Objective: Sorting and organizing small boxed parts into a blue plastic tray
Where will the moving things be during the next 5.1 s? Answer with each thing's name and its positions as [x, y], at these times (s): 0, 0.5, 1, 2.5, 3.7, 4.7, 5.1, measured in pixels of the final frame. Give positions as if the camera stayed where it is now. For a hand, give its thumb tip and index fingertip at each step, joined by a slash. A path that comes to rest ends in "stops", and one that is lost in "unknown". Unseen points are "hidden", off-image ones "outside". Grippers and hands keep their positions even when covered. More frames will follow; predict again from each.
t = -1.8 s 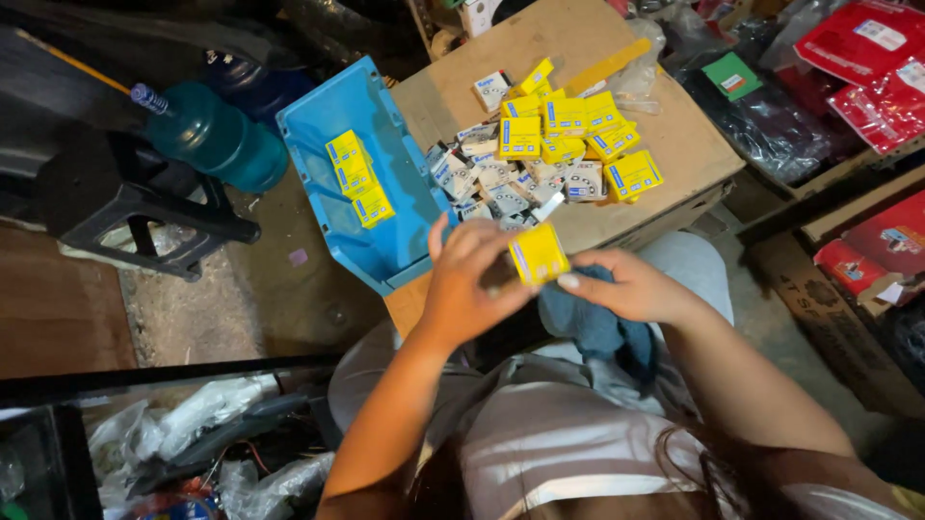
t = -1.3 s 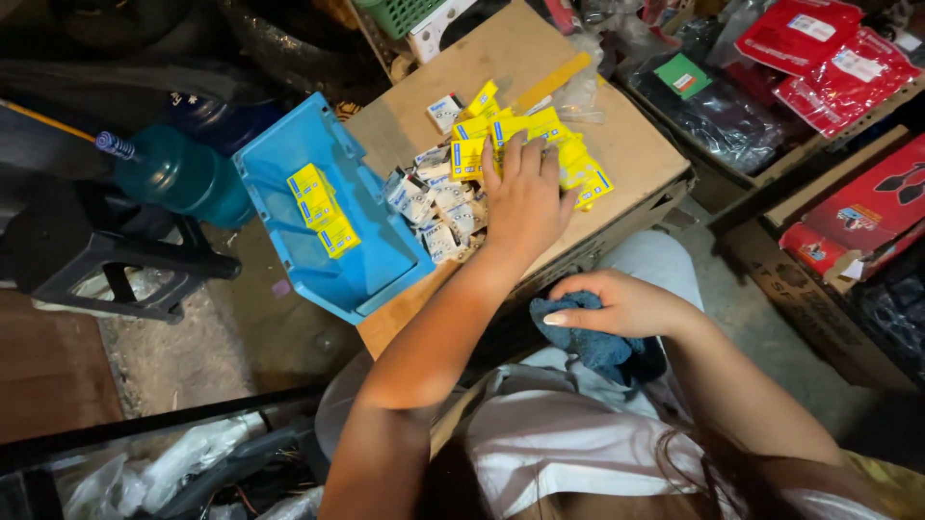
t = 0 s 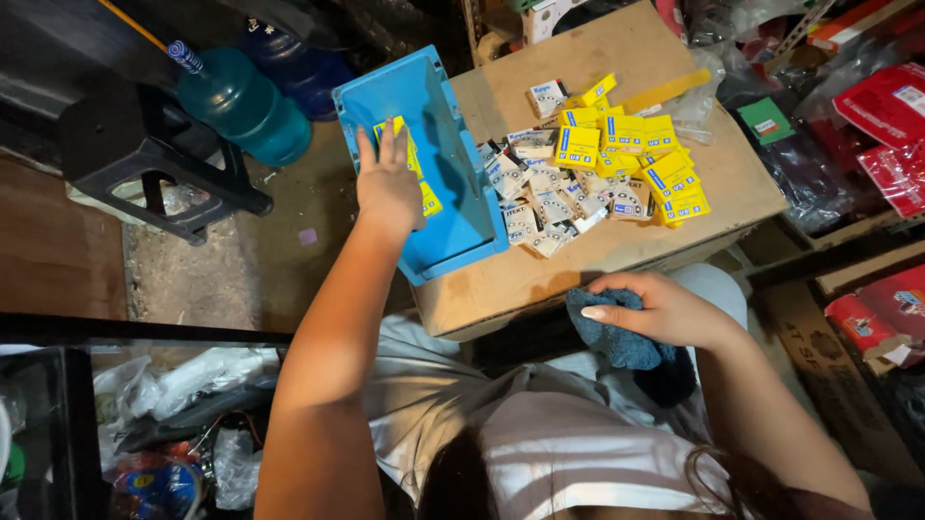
blue cleaning cloth: [624, 335] [628, 299] [535, 265] [546, 332] [619, 297] [575, 288] [572, 288]
small yellow box: [425, 199] [448, 172] [531, 230] [542, 249] [634, 233] stops
left hand: [409, 217]/[400, 180] [442, 210]/[423, 161] [524, 287]/[520, 225] [550, 284]/[517, 226] [502, 166]/[489, 147] [390, 178]/[393, 148] [400, 184]/[400, 146]
right hand: [599, 318]/[592, 299] [623, 266]/[623, 236] [529, 282]/[525, 262] [548, 275]/[552, 259] [615, 281]/[616, 257] [568, 285]/[569, 257] [567, 283]/[567, 262]

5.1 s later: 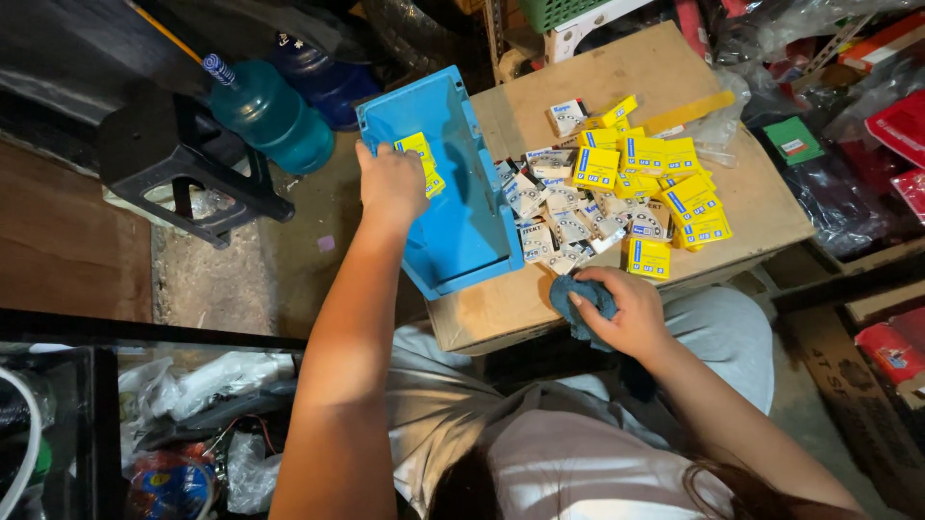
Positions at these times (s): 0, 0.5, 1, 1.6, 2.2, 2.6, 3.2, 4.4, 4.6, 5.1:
blue cleaning cloth: [584, 306] [587, 302] [577, 327] [625, 328] [686, 356] [677, 375] [674, 378] [655, 364] [658, 338] [579, 323]
small yellow box: [429, 176] [448, 153] [544, 291] [579, 289] [647, 253] [653, 263] stops
small yellow box: hidden hidden [429, 182] [429, 182] [429, 182] [432, 185] [434, 188] [451, 155] [524, 281] [568, 342]
left hand: [417, 196]/[418, 159] [483, 242]/[482, 195] [542, 334]/[537, 281] [569, 321]/[566, 268] [628, 272]/[632, 239] [452, 142]/[454, 128] [427, 191]/[408, 175] [456, 191]/[429, 155] [510, 313]/[495, 251] [567, 350]/[556, 303]
right hand: [580, 301]/[580, 280] [568, 300]/[565, 282] [554, 330]/[547, 316] [615, 314]/[611, 292] [670, 319]/[679, 299] [652, 347]/[655, 327] [640, 349]/[637, 330] [635, 342]/[633, 319] [649, 317]/[650, 292] [571, 332]/[570, 316]

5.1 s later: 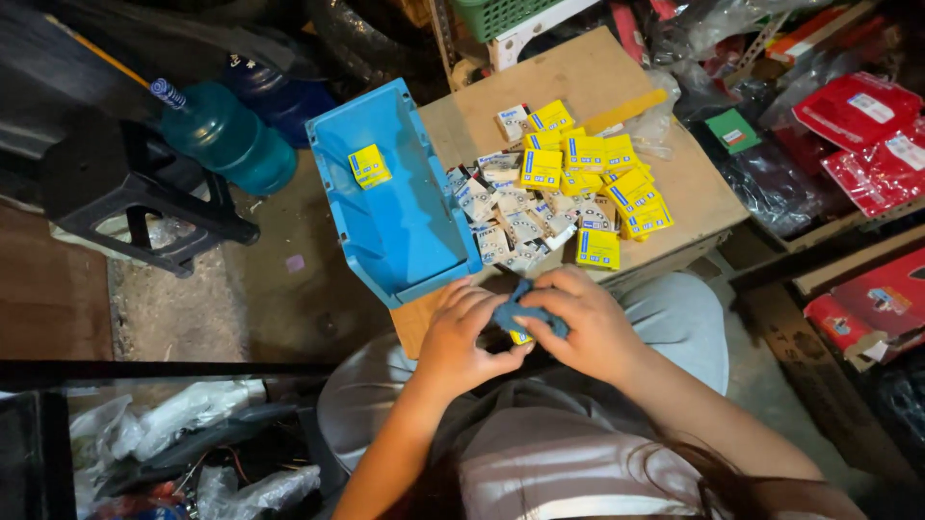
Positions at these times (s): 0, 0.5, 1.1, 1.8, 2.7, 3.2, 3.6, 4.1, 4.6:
blue cleaning cloth: [532, 315] [573, 299] [595, 354] [607, 352] [601, 344] [570, 295] [542, 296] [548, 361] [589, 349]
small yellow box: [520, 334] [548, 320] [593, 252] [602, 235] [602, 235] [602, 235] [602, 235] [602, 235] hidden
small yellow box: [369, 165] [369, 165] [369, 165] hidden [388, 146] [442, 216] [499, 287] [556, 267] [595, 228]
left hand: [524, 343]/[508, 298] [548, 352]/[524, 298] [587, 285]/[572, 237] [405, 135]/[389, 114] [387, 168]/[371, 140] [536, 332]/[528, 279] [523, 327]/[516, 272] [564, 292]/[545, 244] [589, 252]/[582, 208]
right hand: [524, 325]/[522, 309] [573, 275]/[566, 261] [580, 305]/[573, 304] [596, 313]/[587, 307] [584, 313]/[578, 304] [539, 323]/[536, 307] [528, 319]/[524, 304] [551, 318]/[545, 304] [573, 334]/[570, 319]

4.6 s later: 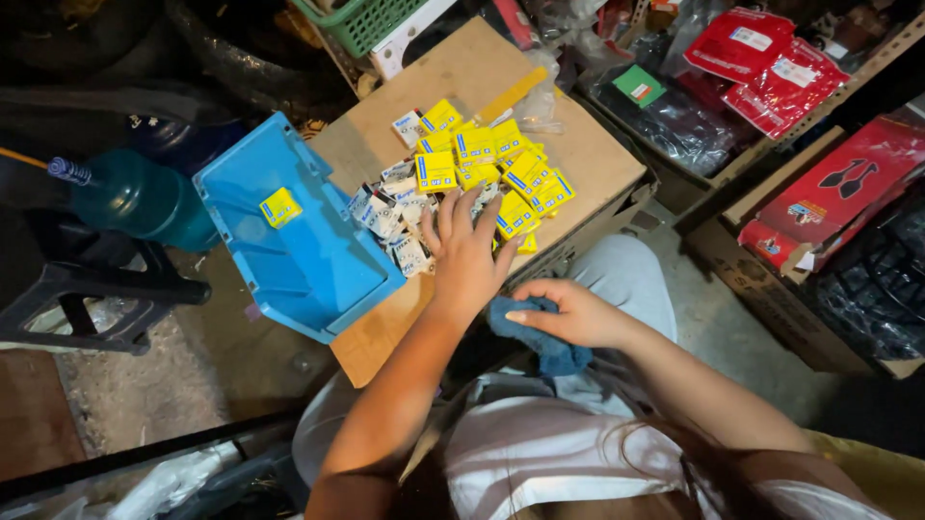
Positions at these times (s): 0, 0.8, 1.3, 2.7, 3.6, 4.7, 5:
blue plastic tray: [296, 227] [296, 227] [296, 227] [296, 227] [296, 227] [301, 232] [250, 239]
blue cleaning cloth: [538, 332] [534, 327] [530, 330] [482, 311] [559, 303] [597, 320] [598, 317]
small yellow box: [279, 208] [279, 208] [292, 218] [450, 270] [482, 252] [518, 209] [518, 209]
left hand: [515, 238]/[497, 197] [290, 217]/[255, 203] [285, 229]/[248, 207] [453, 288]/[457, 275] [494, 277]/[465, 235] [301, 297]/[280, 290] [238, 323]/[243, 310]
right hand: [519, 321]/[514, 307] [520, 312]/[514, 304] [516, 315]/[510, 305] [475, 314]/[483, 299] [547, 299]/[543, 285] [558, 306]/[561, 303] [562, 296]/[565, 300]

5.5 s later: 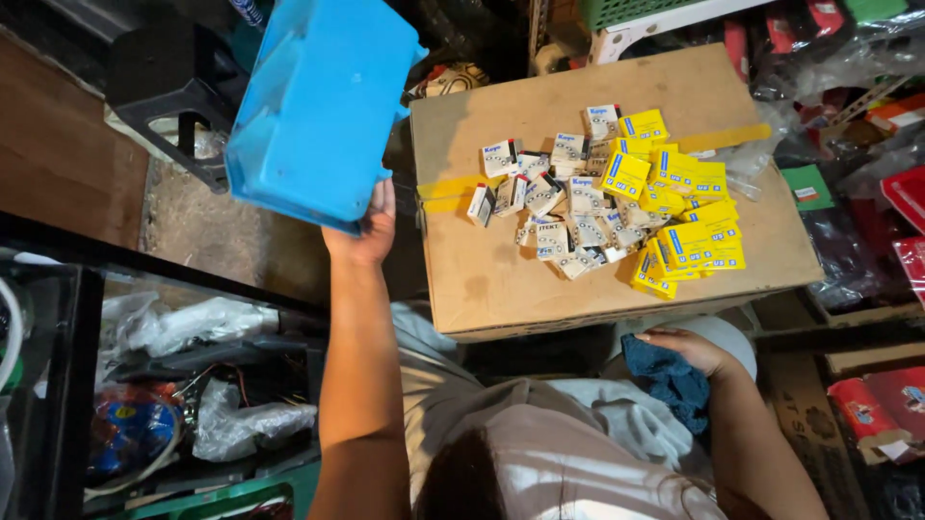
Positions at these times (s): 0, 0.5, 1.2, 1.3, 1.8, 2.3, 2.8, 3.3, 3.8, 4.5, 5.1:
blue plastic tray: [324, 108] [315, 118] [309, 135] [327, 142] [312, 121] [394, 96] [471, 141] [474, 150] stops
small yellow box: [624, 175] [624, 175] [624, 175] [624, 175] [624, 175] [624, 175] [624, 175] [624, 175] [624, 175] [617, 170] [437, 105]
left hand: [335, 181]/[351, 168] [345, 187]/[361, 172] [346, 198]/[361, 185] [355, 202]/[370, 192] [334, 196]/[344, 186] [354, 159]/[336, 153] [418, 185]/[408, 185] [395, 218]/[361, 187] [581, 267]/[588, 209] [613, 199]/[618, 141] [440, 123]/[425, 84]
right hand: [645, 339]/[641, 343] [648, 336]/[640, 337] [649, 330]/[641, 334] [645, 328]/[638, 331] [645, 326]/[635, 328] [644, 328]/[635, 329] [643, 329]/[635, 333] [650, 331]/[640, 333] [655, 329]/[647, 334] [652, 322]/[643, 323] [655, 321]/[638, 326]

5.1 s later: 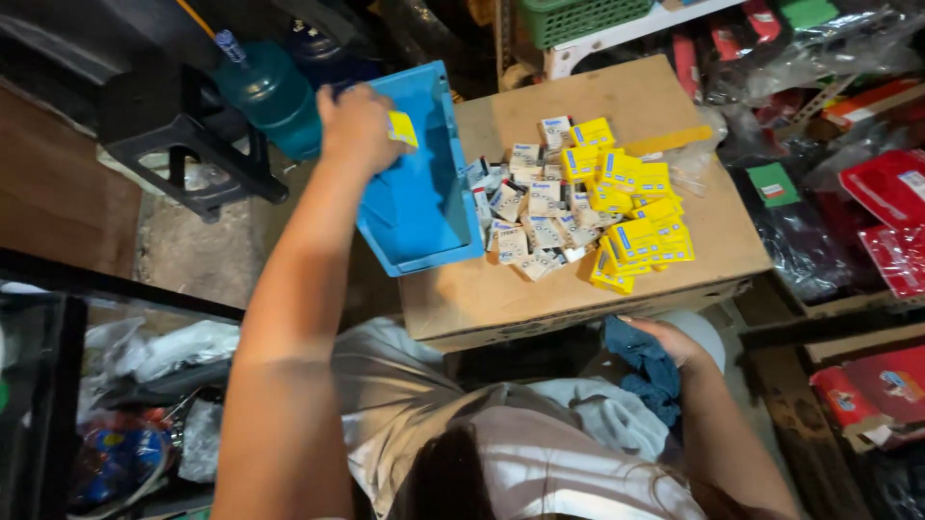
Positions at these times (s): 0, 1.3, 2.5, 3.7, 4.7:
small yellow box: [400, 130] [407, 157] [405, 149] [396, 153] hidden
small yellow box: [620, 169] [620, 169] [620, 169] [599, 130] [418, 149]
left hand: [405, 146]/[388, 111] [379, 137]/[386, 115] [381, 143]/[380, 124] [589, 155]/[590, 104] [395, 138]/[387, 130]

